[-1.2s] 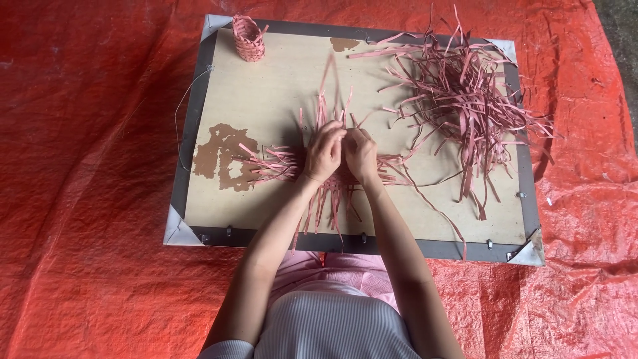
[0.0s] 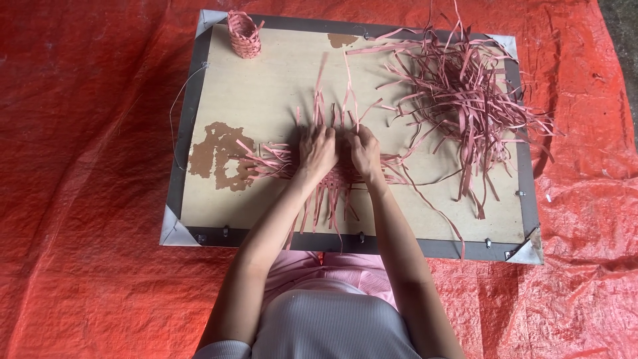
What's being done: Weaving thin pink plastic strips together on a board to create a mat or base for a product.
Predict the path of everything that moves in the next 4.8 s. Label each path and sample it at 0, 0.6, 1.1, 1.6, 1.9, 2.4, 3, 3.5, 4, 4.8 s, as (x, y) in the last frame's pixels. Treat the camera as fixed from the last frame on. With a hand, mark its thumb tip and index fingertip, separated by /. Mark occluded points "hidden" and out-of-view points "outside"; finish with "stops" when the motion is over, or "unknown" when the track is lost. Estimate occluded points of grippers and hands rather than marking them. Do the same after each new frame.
left hand: (331, 144)/(330, 139) (333, 147)/(329, 144) (315, 136)/(316, 125) (325, 132)/(315, 130) (318, 133)/(322, 130) (325, 127)/(325, 123) (322, 139)/(325, 136) (310, 136)/(325, 125) (314, 132)/(313, 128) (316, 132)/(314, 126)
right hand: (350, 134)/(346, 137) (351, 126)/(345, 134) (340, 140)/(337, 137) (325, 141)/(325, 132) (334, 135)/(333, 132) (339, 133)/(336, 130) (345, 128)/(342, 126) (333, 137)/(328, 137) (330, 137)/(328, 135) (325, 127)/(324, 130)

